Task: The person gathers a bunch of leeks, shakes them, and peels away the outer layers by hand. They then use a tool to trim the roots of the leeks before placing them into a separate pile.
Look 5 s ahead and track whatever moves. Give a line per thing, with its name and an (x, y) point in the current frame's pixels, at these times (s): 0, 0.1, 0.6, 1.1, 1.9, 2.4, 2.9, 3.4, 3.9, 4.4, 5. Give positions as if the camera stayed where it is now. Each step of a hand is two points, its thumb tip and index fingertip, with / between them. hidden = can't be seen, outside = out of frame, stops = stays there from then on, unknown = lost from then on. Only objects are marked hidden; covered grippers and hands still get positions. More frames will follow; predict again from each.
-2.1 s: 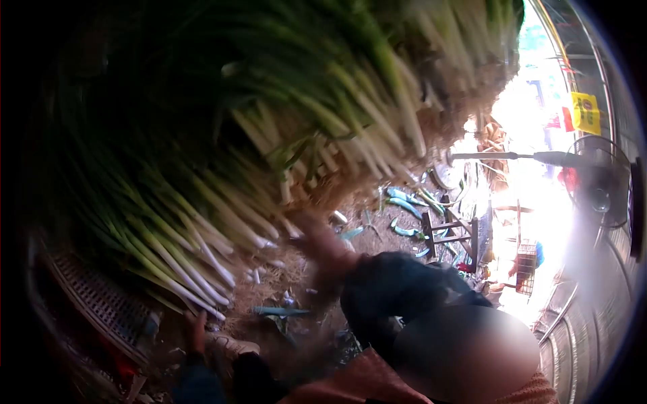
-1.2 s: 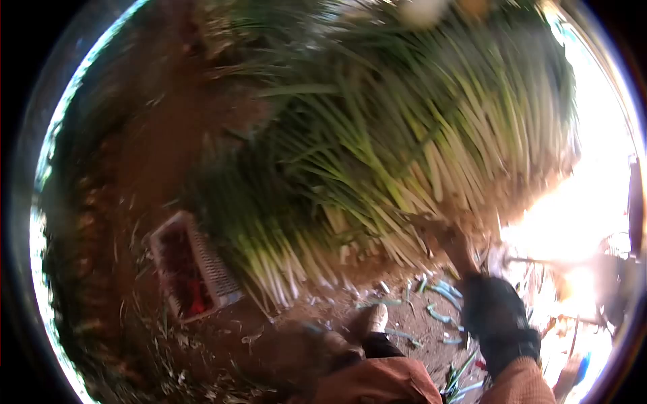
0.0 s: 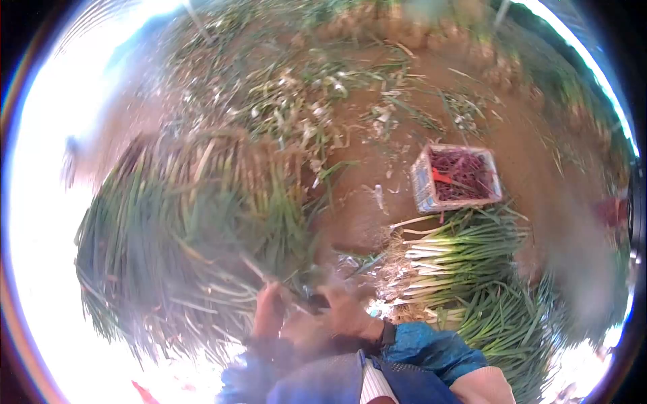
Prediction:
metal air peeling gun with thin nozzle: (288, 293) (275, 286) (221, 241) (202, 212) (221, 181) (189, 217) (190, 210) (195, 207) (191, 198) (196, 202) (208, 200)
leek with white stalk: hidden hidden hidden hidden (190, 202) (173, 212) (178, 206) (179, 211) (185, 221) (188, 229) (220, 197)
left hand: (281, 289)/(286, 294) (271, 284)/(274, 284) (214, 232)/(224, 234) (202, 248)/(208, 247) (250, 209)/(259, 208) (176, 219)/(177, 215) (184, 215)/(181, 213) (190, 223)/(193, 222) (197, 236)/(199, 234) (202, 245)/(199, 244) (174, 205)/(175, 204)
right hand: (317, 316)/(321, 290) (296, 313)/(297, 281) (233, 272)/(234, 245) (198, 231)/(202, 221) (222, 196)/(224, 178) (193, 229)/(200, 211) (195, 222)/(201, 210) (204, 224)/(210, 208) (200, 213)/(204, 196) (204, 218)/(210, 199) (215, 218)/(221, 197)

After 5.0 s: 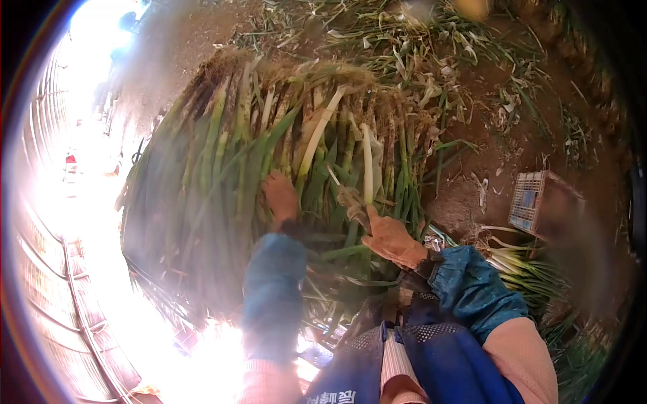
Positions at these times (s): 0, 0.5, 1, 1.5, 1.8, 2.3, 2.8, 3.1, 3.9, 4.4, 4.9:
metal air peeling gun with thin nozzle: (352, 204) (355, 222) (344, 218) (327, 204) (317, 191) (346, 230) (347, 215) (344, 235) (342, 225) (370, 215) (334, 189)
thin leek: hidden (294, 174) (309, 196) (309, 224) (307, 235) (329, 217) (355, 210) stops
leek with white stalk: hidden hidden hidden hidden hidden (289, 202) (287, 199) (305, 211) (310, 212) (369, 202) (369, 202)
leek with white stalk: hidden hidden hidden hidden hidden hidden hidden hidden (271, 182) (276, 157) (312, 219)
left hand: (280, 179)/(280, 179) (311, 143)/(315, 140) (311, 201)/(305, 201) (317, 231)/(309, 225) (317, 238)/(309, 233) (337, 245)/(332, 238) (295, 205)/(287, 199) (314, 218)/(310, 213) (307, 212)/(310, 212) (286, 133)/(286, 142) (325, 223)/(313, 221)
right hand: (365, 239)/(373, 205) (372, 257)/(376, 226) (362, 252)/(367, 217) (347, 233)/(350, 212) (338, 219)/(341, 197) (370, 260)/(373, 225) (364, 249)/(370, 217) (366, 271)/(368, 237) (364, 258)/(364, 228) (385, 249)/(390, 219) (353, 227)/(358, 193)

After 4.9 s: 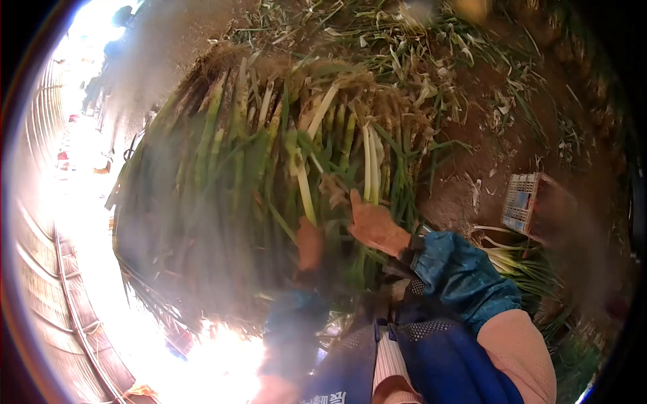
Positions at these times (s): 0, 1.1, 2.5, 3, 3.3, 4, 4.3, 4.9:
metal air peeling gun with thin nozzle: (334, 190) (329, 210) (359, 216) (357, 227) (350, 217) (347, 220) (347, 163) (361, 145)
leek with white stalk: (310, 219) (320, 251) (350, 209) (350, 209) (350, 209) hidden hidden hidden
leek with long curved pale stalk: (306, 146) (306, 146) (328, 202) (327, 203) (322, 204) (345, 222) stops
leek with white stalk: hidden hidden (298, 179) (298, 179) (298, 179) (316, 189) (321, 191) (338, 182)
left hand: (323, 224)/(311, 221) (335, 259)/(319, 253) (335, 217)/(328, 211) (337, 221)/(325, 219) (331, 229)/(320, 228) (320, 208)/(311, 206) (324, 214)/(317, 211) (336, 216)/(329, 213)
right hand: (353, 228)/(358, 194) (348, 239)/(352, 206) (372, 252)/(380, 219) (373, 258)/(378, 236) (365, 249)/(374, 218) (365, 260)/(373, 222) (361, 193)/(369, 165) (383, 167)/(383, 151)

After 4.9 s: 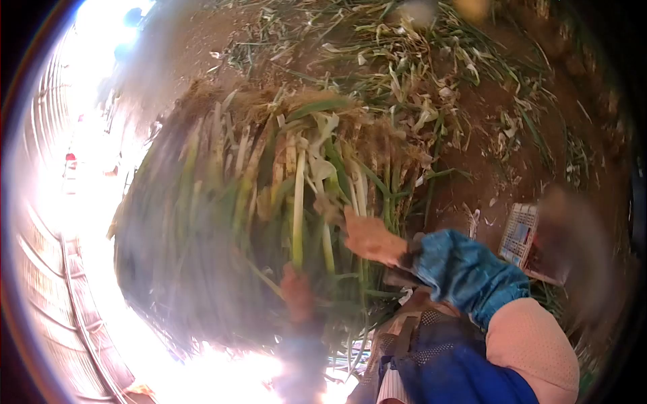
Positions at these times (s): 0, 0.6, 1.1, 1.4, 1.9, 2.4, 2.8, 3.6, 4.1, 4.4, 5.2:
metal air peeling gun with thin nozzle: (329, 208) (330, 247) (317, 247) (321, 247) (318, 217) (333, 253) (323, 229) (369, 224) (325, 244) (352, 252) (332, 260)
leek with white stalk: (297, 255) (349, 245) (344, 241) stops
thick leek: hidden hidden (284, 209) (293, 214) (295, 260) (310, 284) (309, 287) (331, 262) (351, 240) stops
leek with white stalk: hidden hidden hidden hidden hidden hidden hidden (273, 213) (273, 212) (280, 203) (295, 216)
left hand: (304, 274)/(298, 270) (345, 288)/(344, 278) (294, 215)/(289, 211) (306, 223)/(298, 221) (308, 271)/(300, 265) (323, 299)/(316, 284) (323, 300)/(321, 285) (336, 278)/(331, 274) (276, 227)/(268, 223) (293, 218)/(297, 207) (308, 237)/(298, 228)
right hand: (349, 233)/(352, 213) (357, 260)/(350, 238) (334, 279)/(338, 247) (337, 278)/(341, 248) (338, 248)/(340, 225) (357, 281)/(358, 254) (343, 253)/(342, 228) (378, 260)/(385, 231) (347, 276)/(348, 243) (369, 284)/(373, 253) (356, 295)/(358, 260)

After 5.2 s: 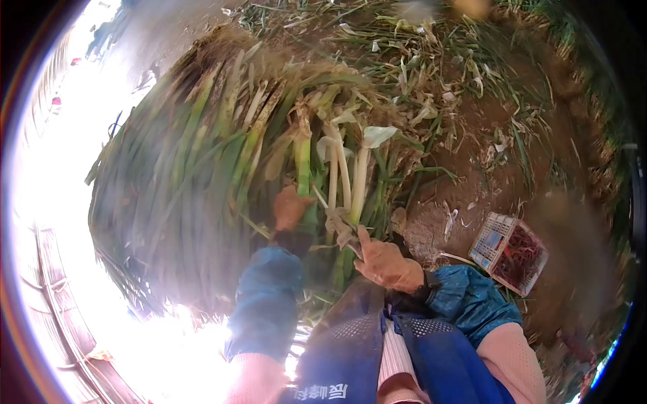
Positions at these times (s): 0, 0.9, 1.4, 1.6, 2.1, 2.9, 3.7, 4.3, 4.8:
metal air peeling gun with thin nozzle: (340, 225) (342, 215) (347, 210) (345, 177) (331, 180) (321, 189) (345, 202) (332, 221) (330, 223)
leek with white stalk: (303, 178) (317, 176) (320, 180) (320, 204) (317, 223) (313, 231) (334, 198) stops
leek with white stalk: hidden (307, 175) (307, 175) (307, 175) hidden hidden (301, 176) (302, 186) (301, 203)
left hand: (313, 200)/(302, 190) (322, 192)/(316, 187) (327, 188)/(323, 181) (324, 221)/(326, 213) (319, 244)/(320, 238) (317, 252)/(319, 245) (306, 186)/(297, 178) (311, 202)/(301, 195) (308, 226)/(297, 217)
right hand: (359, 262)/(365, 229) (358, 247)/(363, 225) (360, 240)/(365, 216) (353, 217)/(362, 187) (347, 214)/(351, 188) (341, 215)/(343, 190) (361, 232)/(364, 200) (350, 250)/(354, 219) (349, 251)/(353, 222)

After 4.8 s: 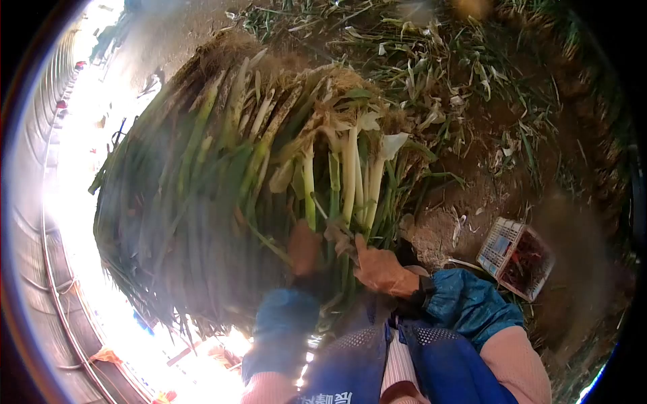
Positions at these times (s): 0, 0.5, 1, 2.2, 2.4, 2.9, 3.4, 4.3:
metal air peeling gun with thin nozzle: (340, 237) (327, 224) (331, 234) (344, 252) (329, 220) (319, 191) (324, 192) (344, 207)
leek with white stalk: (310, 217) (306, 257) (323, 269) (329, 218) stops
leek with white stalk: (255, 172) (255, 172) (255, 172) (302, 201) (302, 209) (301, 230) (280, 218) (316, 238)
left hand: (318, 238)/(306, 230) (320, 274)/(307, 268) (328, 293)/(320, 284) (310, 208)/(310, 203) (312, 221)/(312, 216) (311, 244)/(307, 237) (292, 237)/(288, 227) (237, 180)/(227, 171)
right hand: (359, 265)/(363, 236) (348, 254)/(351, 225) (351, 267)/(356, 230) (363, 284)/(368, 246) (351, 257)/(353, 224) (337, 221)/(338, 191) (336, 216)/(343, 182) (359, 240)/(362, 209)

